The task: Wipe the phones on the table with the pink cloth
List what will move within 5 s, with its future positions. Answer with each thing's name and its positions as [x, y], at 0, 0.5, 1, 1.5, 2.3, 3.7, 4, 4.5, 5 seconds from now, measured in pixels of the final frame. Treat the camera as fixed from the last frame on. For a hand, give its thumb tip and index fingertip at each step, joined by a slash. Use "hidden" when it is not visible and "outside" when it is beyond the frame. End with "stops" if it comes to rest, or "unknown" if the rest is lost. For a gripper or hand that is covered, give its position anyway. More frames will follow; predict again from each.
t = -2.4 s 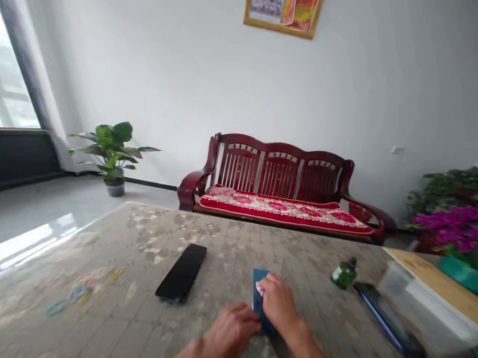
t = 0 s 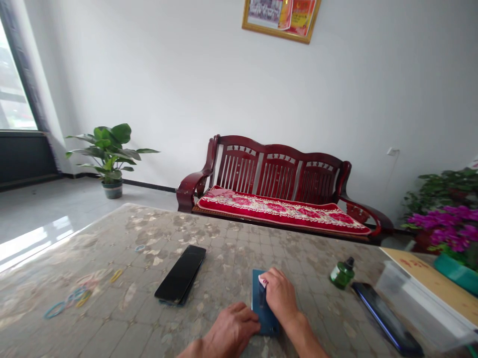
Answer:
teal-backed smartphone: [262, 301] [262, 301] [261, 301] [261, 302] [257, 297] [259, 296] [258, 304] [259, 305] [257, 290]
small pink cloth: [263, 280] [263, 282] [262, 284] [261, 285] [255, 292] [261, 299] [259, 300] [258, 298] [263, 296]
left hand: [256, 334]/[257, 343] [256, 334]/[257, 343] [256, 333]/[257, 342] [254, 333]/[258, 341] [257, 331]/[255, 341] [249, 320]/[265, 306] [240, 311]/[264, 282] [250, 300]/[267, 289] [244, 305]/[251, 278]
right hand: [269, 279]/[260, 281] [270, 281]/[260, 283] [269, 283]/[260, 286] [267, 284]/[259, 287] [263, 292]/[254, 297] [265, 298]/[255, 299] [265, 298]/[256, 299] [266, 303]/[257, 305] [270, 297]/[260, 299]

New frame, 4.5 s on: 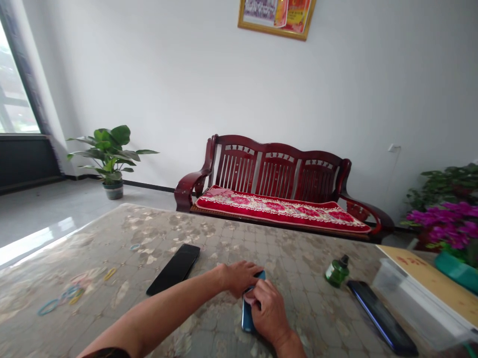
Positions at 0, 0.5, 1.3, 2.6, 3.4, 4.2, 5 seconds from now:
teal-backed smartphone: [251, 303] [250, 288] [246, 292] [246, 290] [248, 290] stops
small pink cloth: [250, 295] [256, 294] [262, 285] [252, 292] [266, 287] [251, 300] [273, 291]
left hand: [243, 298]/[261, 287] [236, 302]/[244, 276] [234, 308]/[238, 287] [233, 304]/[240, 281] stops
right hand: [258, 301]/[249, 303] [262, 294]/[252, 297] [268, 286]/[259, 285] [259, 292]/[250, 293] [271, 289]/[263, 291] [258, 299]/[250, 301] [278, 292]/[272, 295]

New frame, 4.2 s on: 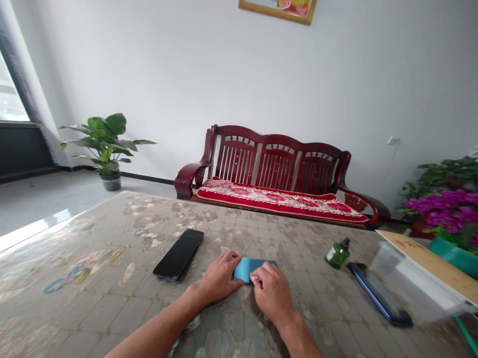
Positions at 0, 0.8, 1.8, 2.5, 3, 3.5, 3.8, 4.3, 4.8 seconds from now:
small pink cloth: [255, 279] [276, 272] [278, 271] [266, 273] [260, 277] [258, 277] [265, 268] [262, 267] [263, 261]
left hand: [240, 282]/[245, 262] [240, 282]/[244, 264] [241, 281]/[245, 263] [243, 281]/[245, 263] [240, 281]/[244, 264] [238, 280]/[244, 265] [248, 290]/[245, 281] [249, 287]/[251, 292] [251, 288]/[252, 292]
right hand: [263, 279]/[255, 280] [282, 272]/[276, 275] [283, 272]/[276, 274] [272, 275]/[265, 278] [267, 277]/[258, 280] [265, 277]/[255, 278] [274, 272]/[262, 267] [271, 269]/[259, 268] [266, 265]/[259, 264]

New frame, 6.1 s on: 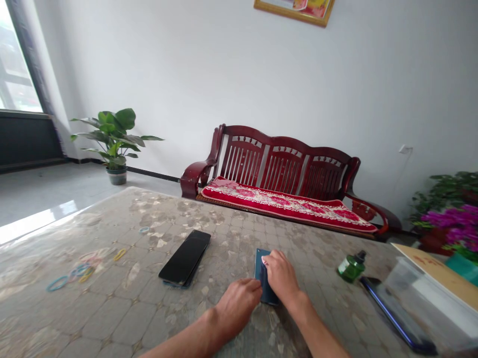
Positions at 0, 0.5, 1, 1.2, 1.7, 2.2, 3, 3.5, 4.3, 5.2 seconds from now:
teal-backed smartphone: [264, 277] [264, 277] [262, 277] [264, 277] [265, 275] [265, 273] [263, 267] [262, 272] [263, 270] [267, 271]
small pink cloth: [265, 261] [264, 261] [257, 264] [264, 260] [267, 273] [273, 266] [279, 265] [266, 269] [284, 258] [291, 257]
left hand: [256, 297]/[258, 304] [256, 297]/[257, 304] [256, 295]/[257, 305] [255, 295]/[257, 304] [253, 293]/[259, 299] [268, 303]/[262, 283] [257, 285]/[260, 272] [249, 280]/[253, 282] [249, 279]/[251, 282] [249, 274]/[255, 270]
right hand: [268, 260]/[261, 263] [268, 261]/[261, 264] [262, 264]/[254, 267] [268, 260]/[260, 261] [271, 273]/[263, 275] [277, 269]/[269, 263] [283, 267]/[275, 259] [270, 276]/[260, 266] [289, 264]/[278, 255] [294, 258]/[287, 252]

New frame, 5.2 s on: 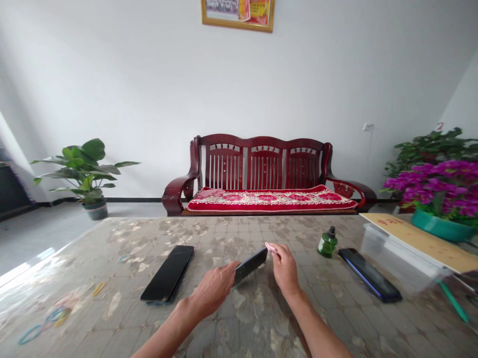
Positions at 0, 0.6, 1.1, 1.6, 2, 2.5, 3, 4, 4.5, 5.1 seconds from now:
teal-backed smartphone: [249, 266] [258, 260] [253, 259] [251, 261] [252, 260] [254, 258] [238, 266] [240, 276] stops
small pink cloth: [270, 248] [270, 248] [266, 243] [262, 246] [270, 248] [265, 247] [252, 256] [258, 255] [258, 256] [248, 263]
left hand: [232, 274]/[238, 269] [258, 258]/[254, 260] [249, 259]/[246, 267] [245, 263]/[244, 269] [245, 259]/[246, 261] [255, 254]/[254, 257] [233, 264]/[231, 265] [227, 286]/[227, 288] [227, 286]/[227, 289] [230, 285]/[231, 287]
right hand: [272, 249]/[266, 244] [274, 250]/[267, 244] [272, 248]/[263, 241] [270, 253]/[260, 244] [269, 249]/[264, 245] [269, 252]/[262, 246] [258, 260]/[249, 255] [263, 259]/[252, 254] [263, 259]/[252, 254] [252, 269]/[240, 262]

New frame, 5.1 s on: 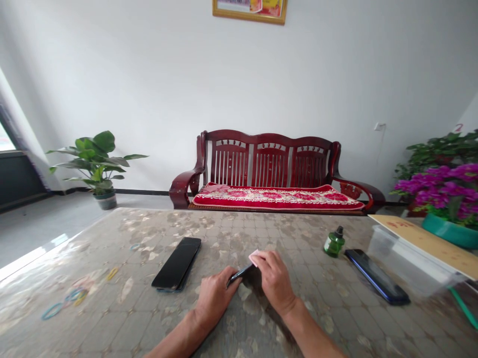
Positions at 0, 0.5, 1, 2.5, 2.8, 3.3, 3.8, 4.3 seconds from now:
teal-backed smartphone: [245, 272] [245, 270] [247, 268] [243, 265] [242, 261] [244, 273] [243, 275] [247, 274]
small pink cloth: [255, 258] [258, 255] [266, 250] [261, 253] [269, 250] [278, 246] [259, 258] [260, 261]
left hand: [236, 278]/[238, 280] [236, 276]/[237, 279] [234, 277]/[234, 278] [229, 273]/[231, 275] [229, 270]/[227, 276] [237, 273]/[241, 264] [237, 273]/[240, 263] [240, 293]/[242, 262]
right hand: [259, 263]/[248, 257] [262, 261]/[251, 254] [272, 253]/[262, 248] [269, 259]/[258, 249] [275, 251]/[266, 246] [280, 249]/[275, 243] [263, 261]/[256, 255] [265, 264]/[256, 259]

